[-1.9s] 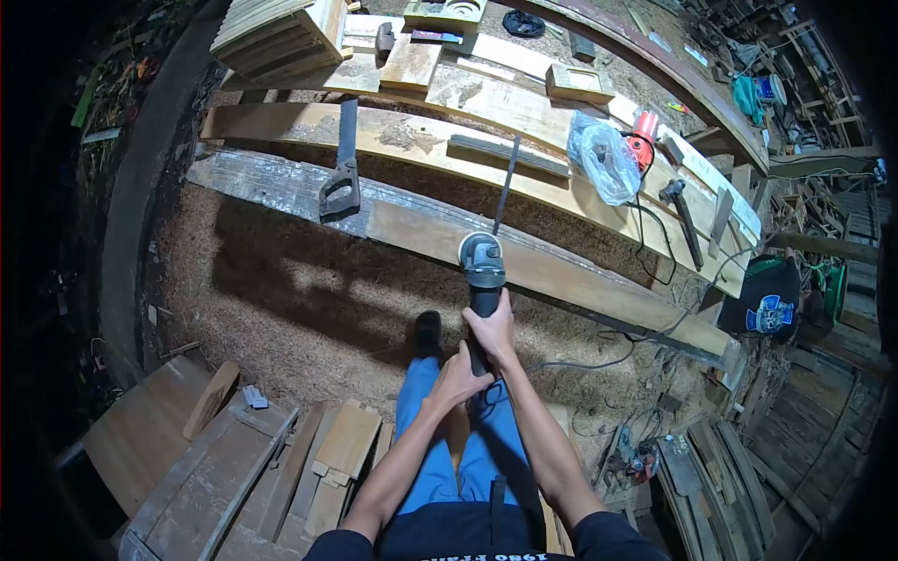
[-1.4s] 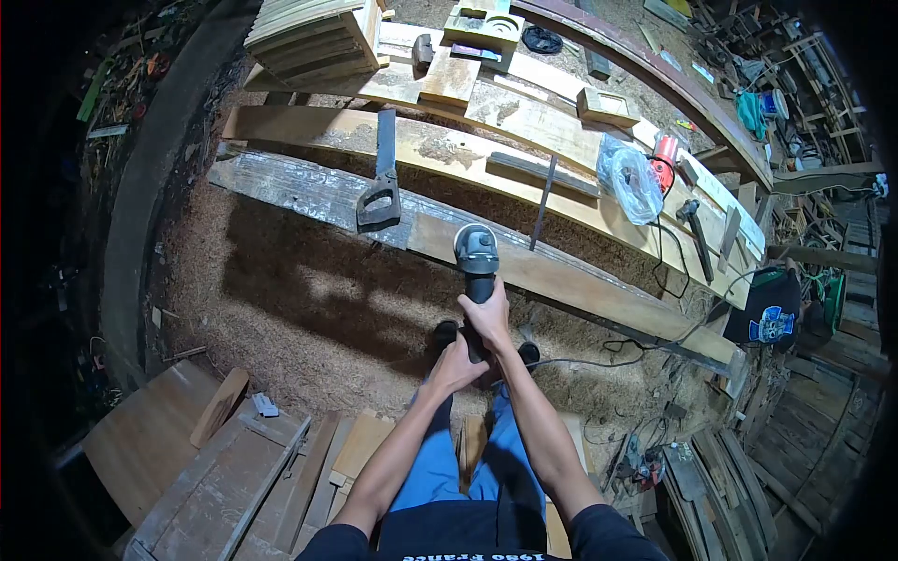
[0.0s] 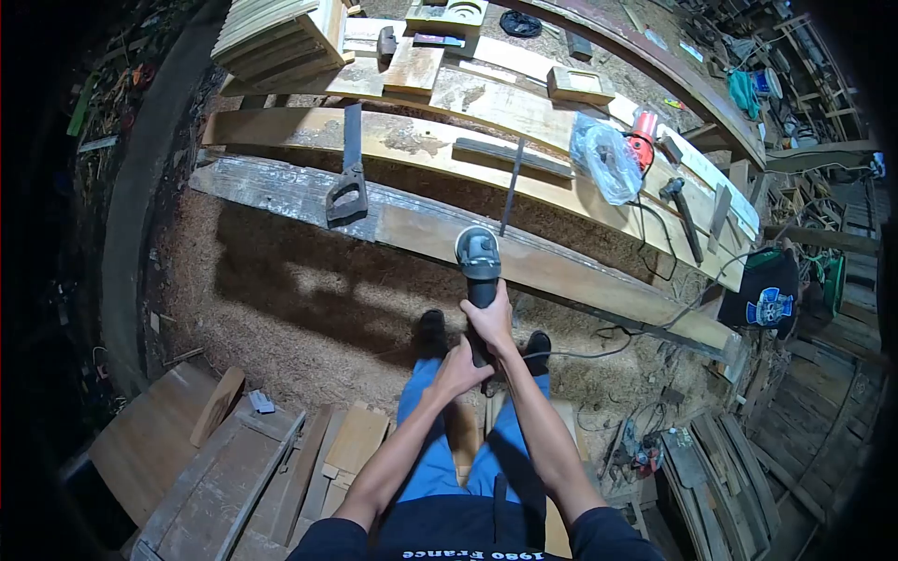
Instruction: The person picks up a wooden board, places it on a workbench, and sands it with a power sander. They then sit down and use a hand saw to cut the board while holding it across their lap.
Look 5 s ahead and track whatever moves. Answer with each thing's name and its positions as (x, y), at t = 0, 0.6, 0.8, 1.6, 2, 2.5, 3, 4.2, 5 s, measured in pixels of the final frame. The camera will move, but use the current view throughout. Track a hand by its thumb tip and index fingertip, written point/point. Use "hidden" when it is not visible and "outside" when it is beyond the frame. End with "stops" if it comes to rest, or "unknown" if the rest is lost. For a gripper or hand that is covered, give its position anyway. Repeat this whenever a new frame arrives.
black and gray corded disc sander: (481, 279) (536, 298) (506, 281) (532, 297) (603, 320) (561, 309) (629, 324) (644, 330) (615, 330)
left hand: (494, 363)/(470, 335) (551, 373)/(527, 350) (532, 354)/(504, 333) (549, 373)/(524, 349) (607, 386)/(587, 367) (574, 370)/(554, 353) (635, 385)/(618, 364) (649, 389)/(631, 375) (622, 392)/(605, 376)
right hand: (464, 297)/(488, 278) (528, 320)/(545, 296) (497, 303)/(514, 284) (520, 319)/(539, 296) (592, 338)/(606, 319) (558, 330)/(572, 305) (618, 339)/(632, 322) (633, 343)/(644, 328) (605, 348)/(618, 326)

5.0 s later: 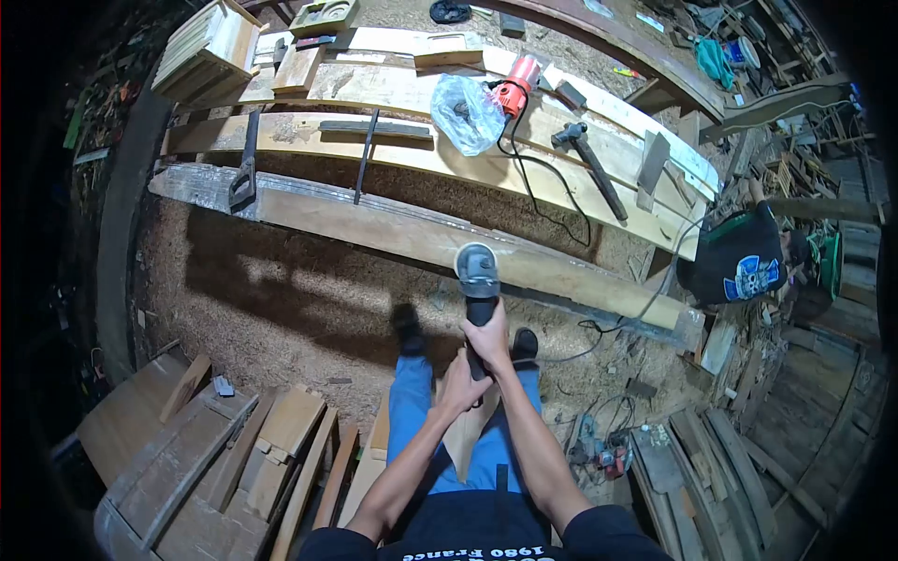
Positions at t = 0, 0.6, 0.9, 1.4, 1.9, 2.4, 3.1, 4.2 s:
black and gray corded disc sander: (480, 295) (551, 312) (499, 297) (588, 318) (604, 316) (593, 319) (562, 313) (363, 257)
left hand: (493, 370)/(472, 350) (568, 382)/(544, 362) (526, 368)/(502, 350) (597, 384)/(575, 370) (619, 378)/(598, 365) (611, 383)/(588, 367) (579, 381)/(561, 366) (398, 327)/(388, 319)
right hand: (462, 314)/(487, 291) (538, 333)/(556, 317) (489, 320)/(511, 293) (572, 336)/(585, 322) (592, 331)/(607, 311) (585, 340)/(600, 318) (553, 338)/(568, 316) (350, 285)/(370, 259)

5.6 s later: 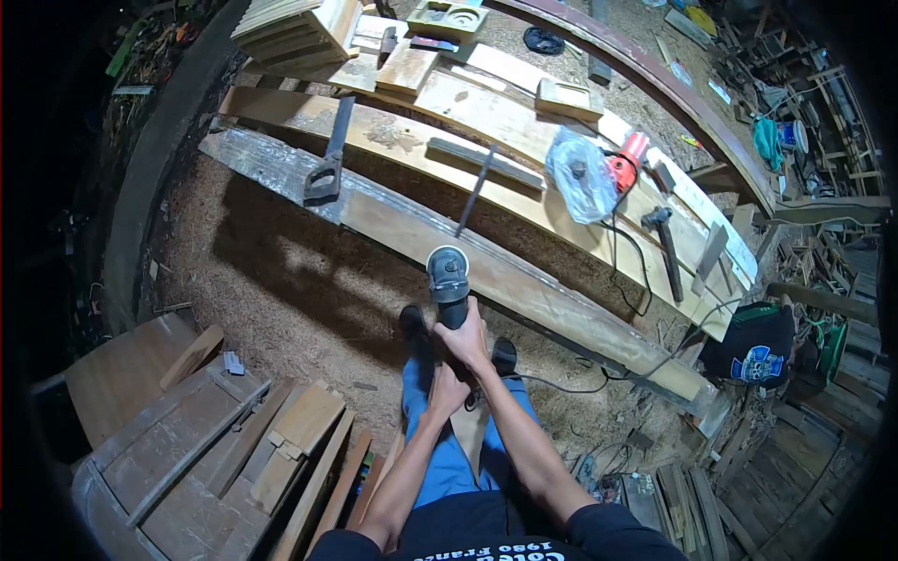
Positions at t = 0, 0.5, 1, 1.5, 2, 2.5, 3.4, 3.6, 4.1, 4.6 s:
black and gray corded disc sander: (450, 297) (534, 340) (446, 294) (450, 296) (557, 356) (609, 384) (462, 294) (448, 282) (531, 334) (566, 351)
left hand: (470, 368)/(456, 352) (536, 412)/(519, 392) (460, 369)/(448, 347) (457, 368)/(447, 354) (550, 421)/(540, 406) (601, 443)/(590, 425) (463, 370)/(455, 346) (453, 360)/(444, 337) (529, 407)/(513, 388) (568, 416)/(553, 401)
right hand: (438, 321)/(461, 299) (520, 360)/(542, 342) (431, 316)/(454, 298) (434, 316)/(461, 296) (545, 374)/(565, 354) (594, 400)/(610, 388) (445, 314)/(471, 298) (432, 302)/(458, 285) (516, 354)/(538, 334) (556, 374)/(575, 352)

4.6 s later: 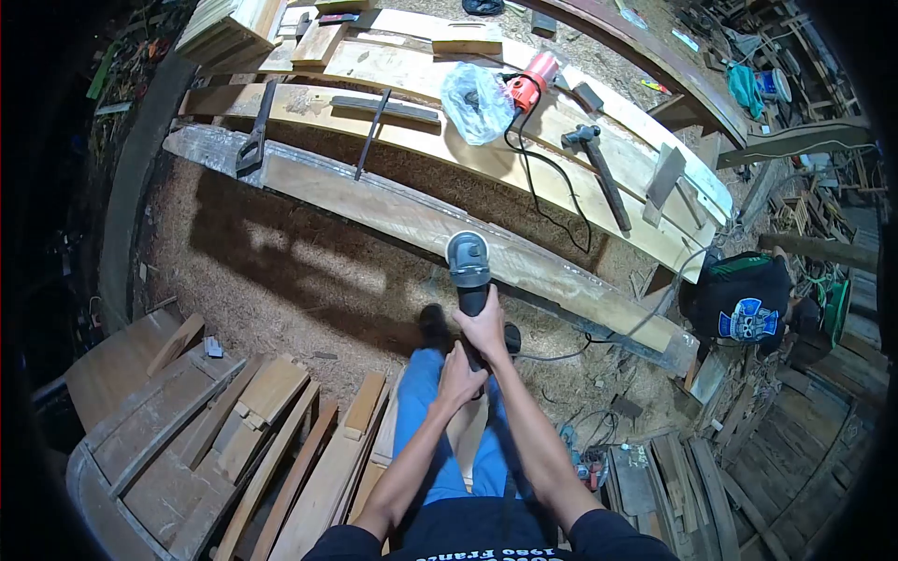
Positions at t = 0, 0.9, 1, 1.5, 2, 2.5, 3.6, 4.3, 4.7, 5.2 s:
black and gray corded disc sander: (471, 283) (466, 287) (486, 291) (593, 336) (598, 337) (614, 339) (482, 265) (379, 215) (310, 192) (264, 192)
left hand: (486, 362)/(467, 344) (478, 367)/(460, 348) (499, 365)/(479, 346) (596, 404)/(578, 384) (591, 403)/(575, 387) (604, 404)/(589, 384) (491, 341)/(473, 325) (398, 293)/(387, 280) (323, 264)/(312, 253) (279, 257)/(275, 248)
right hand: (455, 307)/(482, 283) (449, 310)/(473, 287) (471, 313)/(495, 290) (578, 353)/(598, 337) (582, 354)/(600, 338) (601, 354)/(619, 339) (464, 283)/(489, 266) (361, 232)/(384, 212) (287, 210)/(315, 183) (238, 208)/(263, 184)

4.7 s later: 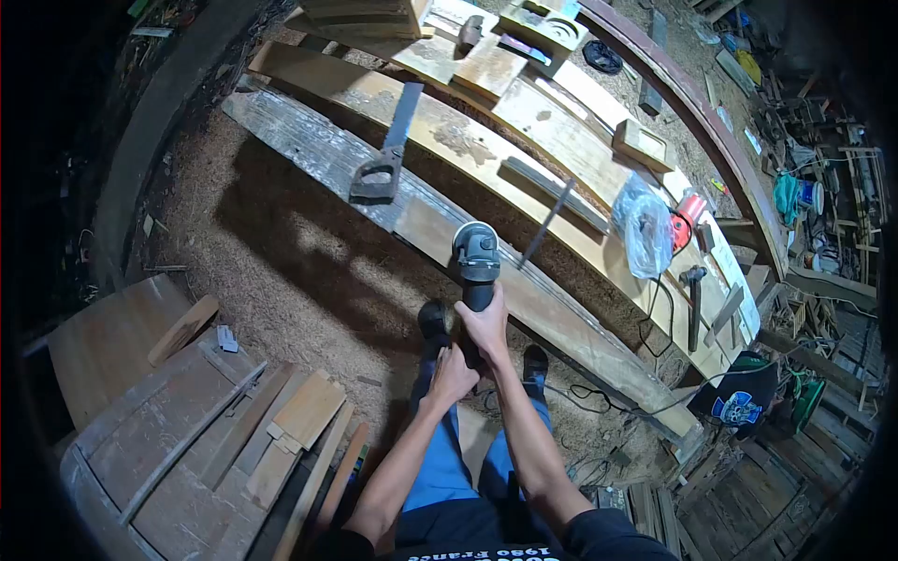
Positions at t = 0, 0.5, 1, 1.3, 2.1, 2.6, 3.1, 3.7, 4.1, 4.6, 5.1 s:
black and gray corded disc sander: (478, 276) (405, 250) (409, 262) (411, 269) (541, 340) (590, 383) (632, 415) (672, 437) (665, 429) (713, 438) (741, 457)
left hand: (482, 361)/(462, 339) (416, 334)/(407, 318) (428, 343)/(422, 333) (429, 348)/(421, 337) (543, 404)/(523, 385) (574, 441)/(560, 424) (612, 463)/(602, 447) (652, 476)/(648, 462) (650, 470)/(641, 457) (658, 492)/(673, 468) (666, 519)/(692, 497)
right hand: (458, 298)/(489, 270) (382, 271)/(417, 246) (394, 286)/(424, 258) (395, 291)/(422, 267) (525, 362)/(543, 342) (573, 403)/(589, 389) (616, 426)/(628, 411) (657, 446)/(667, 432) (649, 438)/(659, 422) (699, 441)/(701, 439) (724, 468)/(734, 454)

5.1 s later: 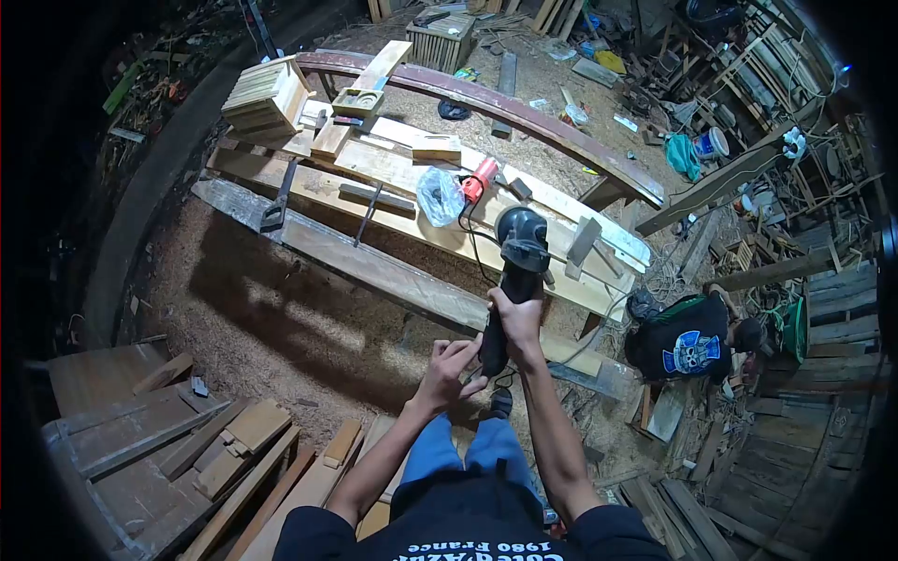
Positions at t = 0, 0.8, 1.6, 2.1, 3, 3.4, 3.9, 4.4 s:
black and gray corded disc sander: (519, 276) (574, 271) (600, 258) (574, 247) (560, 241) stops
left hand: (485, 381)/(478, 331) (581, 340)/(565, 305) (592, 299)/(576, 282) (539, 284)/(534, 279) (535, 274)/(530, 268) (528, 285)/(523, 277) (503, 329)/(504, 307) (512, 346)/(518, 317)
right hand: (491, 285)/(507, 275) (559, 301)/(568, 284) (591, 264)/(598, 271) (567, 251)/(580, 253) (555, 246)/(572, 242) (557, 269)/(575, 251) (545, 336)/(544, 317) (550, 352)/(558, 343)

